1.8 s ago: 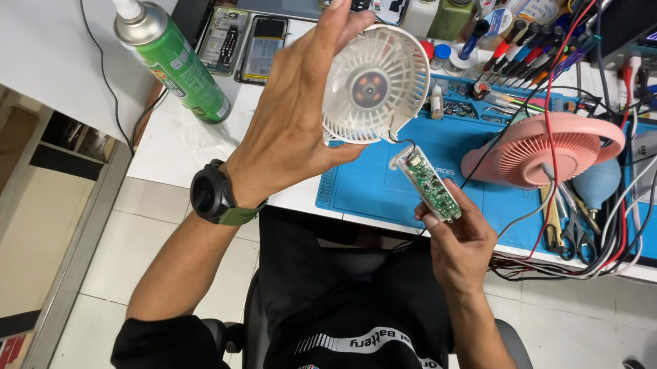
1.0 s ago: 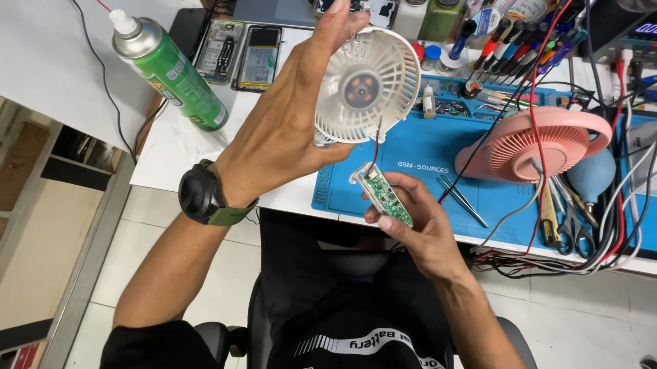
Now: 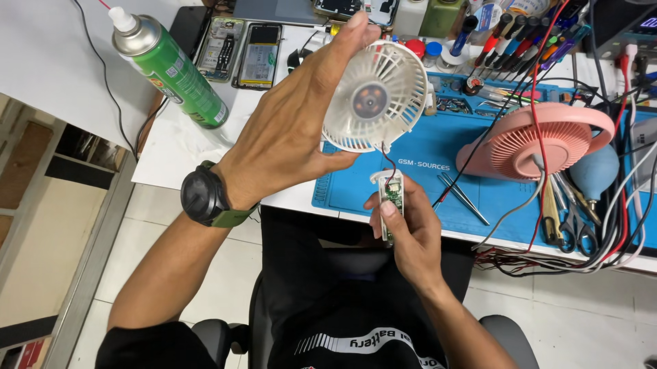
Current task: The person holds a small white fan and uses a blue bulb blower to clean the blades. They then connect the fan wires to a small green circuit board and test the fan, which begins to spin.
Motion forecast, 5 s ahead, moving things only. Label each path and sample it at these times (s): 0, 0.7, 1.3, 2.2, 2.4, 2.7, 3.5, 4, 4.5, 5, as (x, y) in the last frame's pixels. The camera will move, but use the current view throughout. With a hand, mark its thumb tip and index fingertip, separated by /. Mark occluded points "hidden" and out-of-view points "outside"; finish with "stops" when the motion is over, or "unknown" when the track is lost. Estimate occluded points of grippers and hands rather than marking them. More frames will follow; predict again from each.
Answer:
small white fan head: (370, 100) (371, 104) (370, 104) (401, 96) (405, 97) (410, 100) (410, 119) (412, 105) (412, 110) (414, 112)
fan handle with green circuit board: (391, 207) (391, 214) (392, 213) (404, 223) (407, 224) (412, 225) (430, 230) (423, 221) stops
left hand: (363, 157)/(354, 36) (358, 162)/(360, 46) (359, 166)/(358, 43) (370, 159)/(414, 25) (367, 164)/(430, 28) (373, 157)/(432, 40) (408, 175)/(393, 54) (399, 163)/(403, 42) (396, 169)/(407, 48) (395, 170)/(407, 53)
right hand: (388, 210)/(384, 183) (390, 216)/(380, 190) (398, 214)/(381, 186) (416, 213)/(392, 206) (425, 212)/(394, 203) (428, 215)/(402, 210) (439, 226)/(421, 214) (445, 207)/(412, 204) (435, 217)/(413, 206) (434, 218)/(417, 207)

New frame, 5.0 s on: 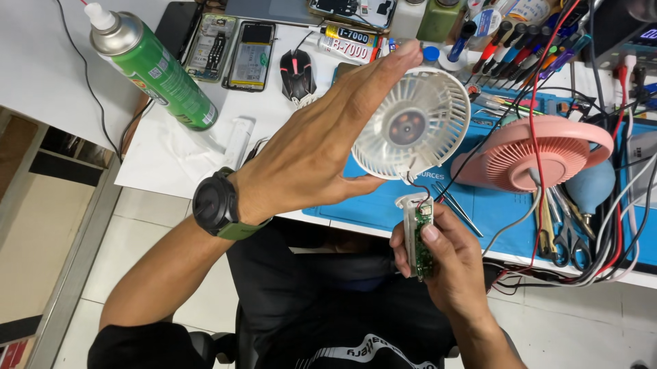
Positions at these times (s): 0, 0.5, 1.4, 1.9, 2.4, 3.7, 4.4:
small white fan head: (408, 127) (406, 131) (403, 136) (381, 156) (384, 164) (385, 169) (388, 171)
fan handle with green circuit board: (420, 237) (418, 239) (423, 233) (423, 232) (426, 238) (422, 256) (425, 257)
left hand: (388, 184)/(401, 67) (386, 191)/(400, 73) (386, 193)/(403, 81) (405, 216)/(379, 114) (413, 225)/(367, 135) (413, 231)/(375, 143) (415, 233)/(379, 145)
right hand: (427, 234)/(409, 220) (425, 238)/(427, 237) (401, 237)/(403, 234) (405, 240)/(425, 195) (407, 242)/(430, 196) (431, 260)/(429, 207) (471, 266)/(428, 207)

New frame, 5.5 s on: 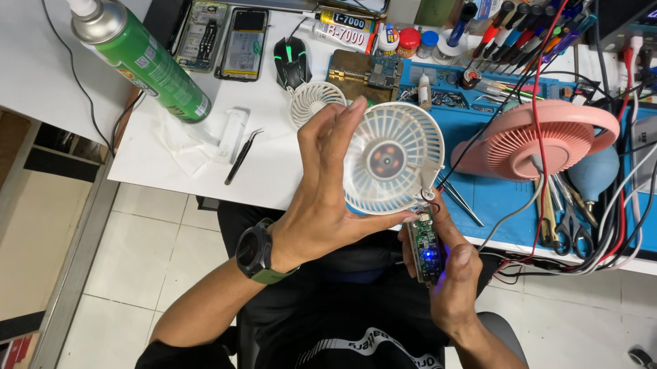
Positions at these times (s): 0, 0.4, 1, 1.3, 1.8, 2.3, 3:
right hand: (466, 255)/(431, 198) (466, 254)/(432, 198) (464, 250)/(433, 199) (453, 245)/(433, 198) (446, 243)/(436, 199) stops

